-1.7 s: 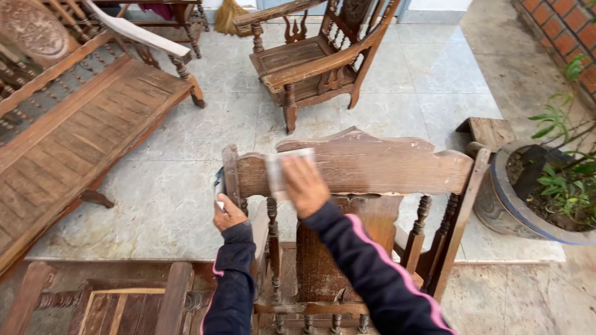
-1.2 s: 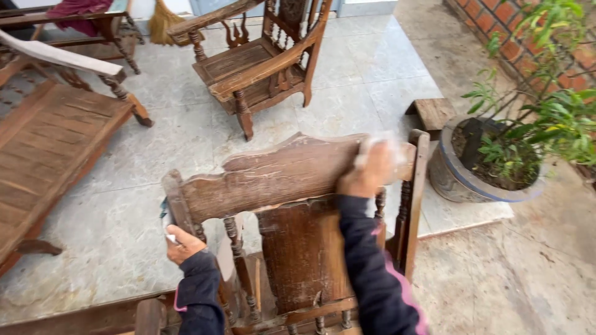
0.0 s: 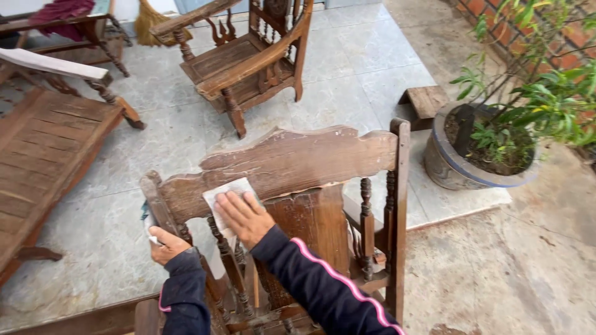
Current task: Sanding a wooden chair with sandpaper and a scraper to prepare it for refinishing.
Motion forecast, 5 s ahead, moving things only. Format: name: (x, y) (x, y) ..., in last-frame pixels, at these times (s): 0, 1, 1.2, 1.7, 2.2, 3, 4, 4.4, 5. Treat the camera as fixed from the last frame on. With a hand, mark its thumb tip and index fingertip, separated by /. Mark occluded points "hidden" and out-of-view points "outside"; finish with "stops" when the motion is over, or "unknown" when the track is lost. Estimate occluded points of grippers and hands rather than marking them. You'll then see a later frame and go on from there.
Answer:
white folded sandpaper sheet: (230, 200) (231, 165) (333, 140) (295, 194) (318, 187) (248, 202) (420, 136) (401, 108) (406, 107)
gray worn sandpaper with teal backing: (149, 221) (147, 223) (145, 225) (146, 221) (141, 226) (139, 226) (325, 167) (320, 157) (333, 162)
left hand: (153, 228)/(156, 228) (151, 230)/(154, 229) (149, 232)/(154, 229) (150, 231)/(154, 229) (146, 234)/(152, 231) (144, 233)/(144, 227) (328, 183)/(328, 159) (317, 171)/(319, 143) (335, 182)/(337, 157)
right hand: (236, 223)/(218, 204) (242, 177)/(224, 156) (320, 152)/(324, 133) (295, 205)/(287, 191) (313, 202)/(307, 185) (275, 211)/(260, 188) (427, 153)/(421, 151) (418, 113)/(408, 121) (426, 113)/(418, 126)

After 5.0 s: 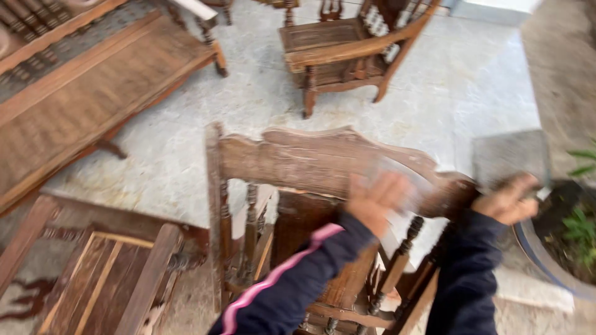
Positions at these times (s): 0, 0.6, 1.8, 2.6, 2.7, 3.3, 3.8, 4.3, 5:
white folded sandpaper sheet: (509, 161) (501, 168) (515, 166) (521, 172) (518, 174) (516, 172) (504, 201) (438, 220) (348, 196)
gray worn sandpaper with teal backing: (396, 186) (319, 180) (259, 158) (339, 188) (288, 173) (270, 191) (326, 133) (327, 128) (326, 123)
left hand: (388, 206)/(403, 183) (324, 194)/(309, 169) (269, 175)/(256, 151) (334, 197)/(335, 181) (294, 182)/(288, 175) (274, 204)/(270, 185) (321, 145)/(323, 120) (325, 140)/(322, 125) (325, 137)/(319, 121)
right hand: (533, 177)/(514, 187) (523, 189)/(509, 178) (529, 185)/(532, 181) (537, 187)/(526, 189) (530, 199)/(529, 188) (535, 189)/(526, 192) (490, 206)/(502, 193) (406, 221)/(427, 205) (338, 205)/(351, 185)

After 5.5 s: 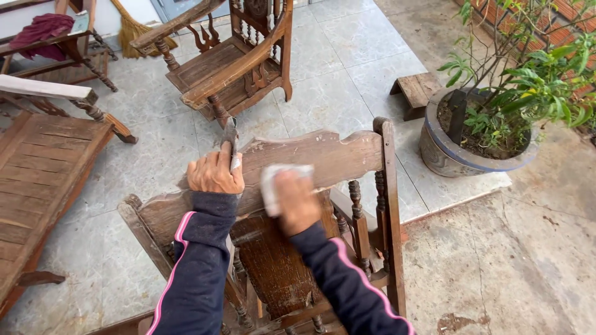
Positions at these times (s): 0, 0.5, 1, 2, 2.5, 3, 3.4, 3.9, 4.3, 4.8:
white folded sandpaper sheet: (284, 186) (322, 149) (353, 143) (253, 160) (245, 194) (248, 219) (254, 222) (271, 205) (381, 176) (380, 165)
gray worn sandpaper with teal backing: (231, 141) (228, 143) (231, 147) (175, 162) (176, 164) (172, 164) (166, 164) (164, 165) (164, 163) (266, 129)
left hand: (238, 153)/(226, 142) (235, 155)/(224, 144) (232, 163)/(222, 146) (175, 176)/(177, 174) (173, 178)/(174, 173) (171, 176)/(171, 171) (166, 177)/(166, 173) (163, 181)/(164, 183) (162, 180)/(163, 187) (262, 129)/(259, 131)
right hand: (292, 196)/(281, 176) (323, 161)/(315, 140) (349, 166)/(346, 138) (263, 174)/(244, 156) (260, 205)/(240, 192) (261, 227)/(249, 209) (261, 237)/(249, 216) (273, 213)/(264, 195) (377, 192)/(376, 169) (379, 183)/(374, 157)

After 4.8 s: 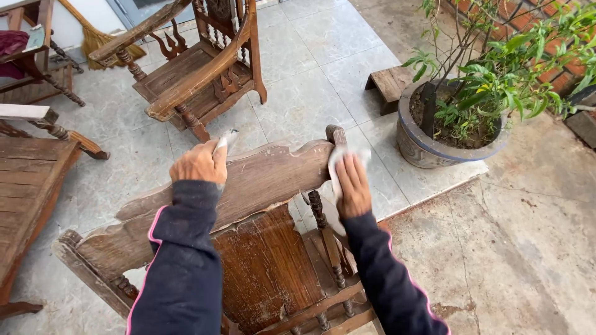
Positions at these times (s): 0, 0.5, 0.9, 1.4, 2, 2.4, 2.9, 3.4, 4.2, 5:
white folded sandpaper sheet: (347, 167) (359, 219) (353, 188) (349, 158) (356, 187) (371, 249) (346, 161) (344, 156) (285, 227) (262, 293)
gray worn sandpaper with teal backing: (224, 142) (223, 141) (229, 139) (231, 138) (230, 136) (227, 138) (224, 142) (223, 140) (240, 228) (244, 257)
left hand: (218, 144)/(218, 146) (220, 143)/(217, 145) (227, 145)/(223, 148) (224, 144)/(223, 145) (227, 140)/(222, 147) (223, 142)/(220, 148) (221, 143)/(219, 148) (221, 142)/(217, 150) (233, 242)/(245, 243) (247, 262)/(256, 265)
right hand: (349, 185)/(339, 159) (358, 230)/(356, 212) (354, 204)/(346, 182) (348, 174)/(340, 151) (353, 201)/(347, 180) (365, 254)/(367, 241) (346, 178)/(340, 157) (343, 172)/(336, 151) (301, 213)/(293, 219) (284, 302)/(263, 293)

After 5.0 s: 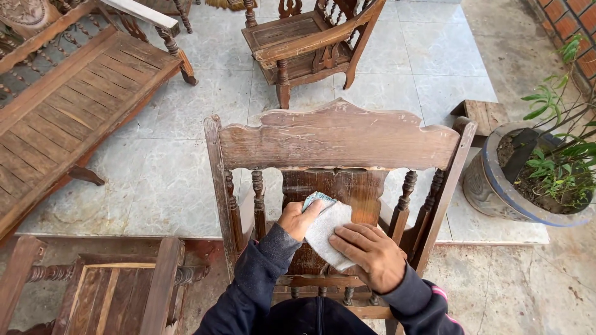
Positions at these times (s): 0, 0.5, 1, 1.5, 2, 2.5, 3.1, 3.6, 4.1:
white folded sandpaper sheet: (332, 234) (439, 149) (429, 149) (421, 149) (407, 149) (423, 155) (397, 144) (416, 155) (416, 174)
gray worn sandpaper with teal backing: (317, 201) (288, 155) (250, 141) (245, 135) (261, 139) stops
left hand: (319, 206)/(322, 213) (290, 164)/(285, 146) (268, 159)/(265, 135) (265, 147)/(260, 122) (265, 134)/(257, 112) (262, 139)/(255, 117) (258, 142)/(254, 118) (263, 146)/(254, 116) (261, 140)/(254, 115)
right hand: (346, 251)/(334, 234) (428, 169)/(431, 148) (411, 168)/(413, 143) (407, 169)/(406, 142) (389, 166)/(391, 141) (402, 162)/(406, 143) (385, 158)/(394, 135) (393, 163)/(401, 144) (398, 183)/(404, 163)

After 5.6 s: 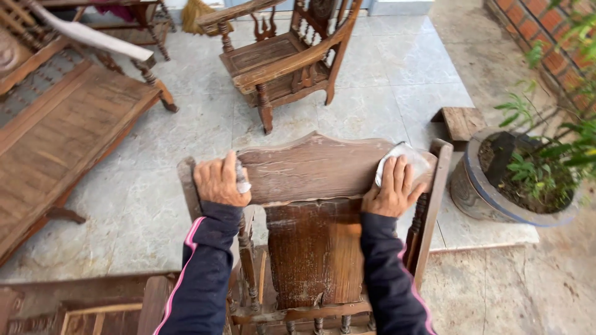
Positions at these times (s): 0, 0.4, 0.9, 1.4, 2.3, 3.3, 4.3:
white folded sandpaper sheet: (401, 165) (375, 160) (362, 152) (348, 173) (365, 181) (417, 157) (363, 195)
right hand: (383, 182)/(384, 157) (369, 178)/(363, 153) (350, 160)/(353, 145) (346, 189)/(340, 168) (363, 194)/(357, 174) (418, 184)/(408, 157) (359, 204)/(350, 190)

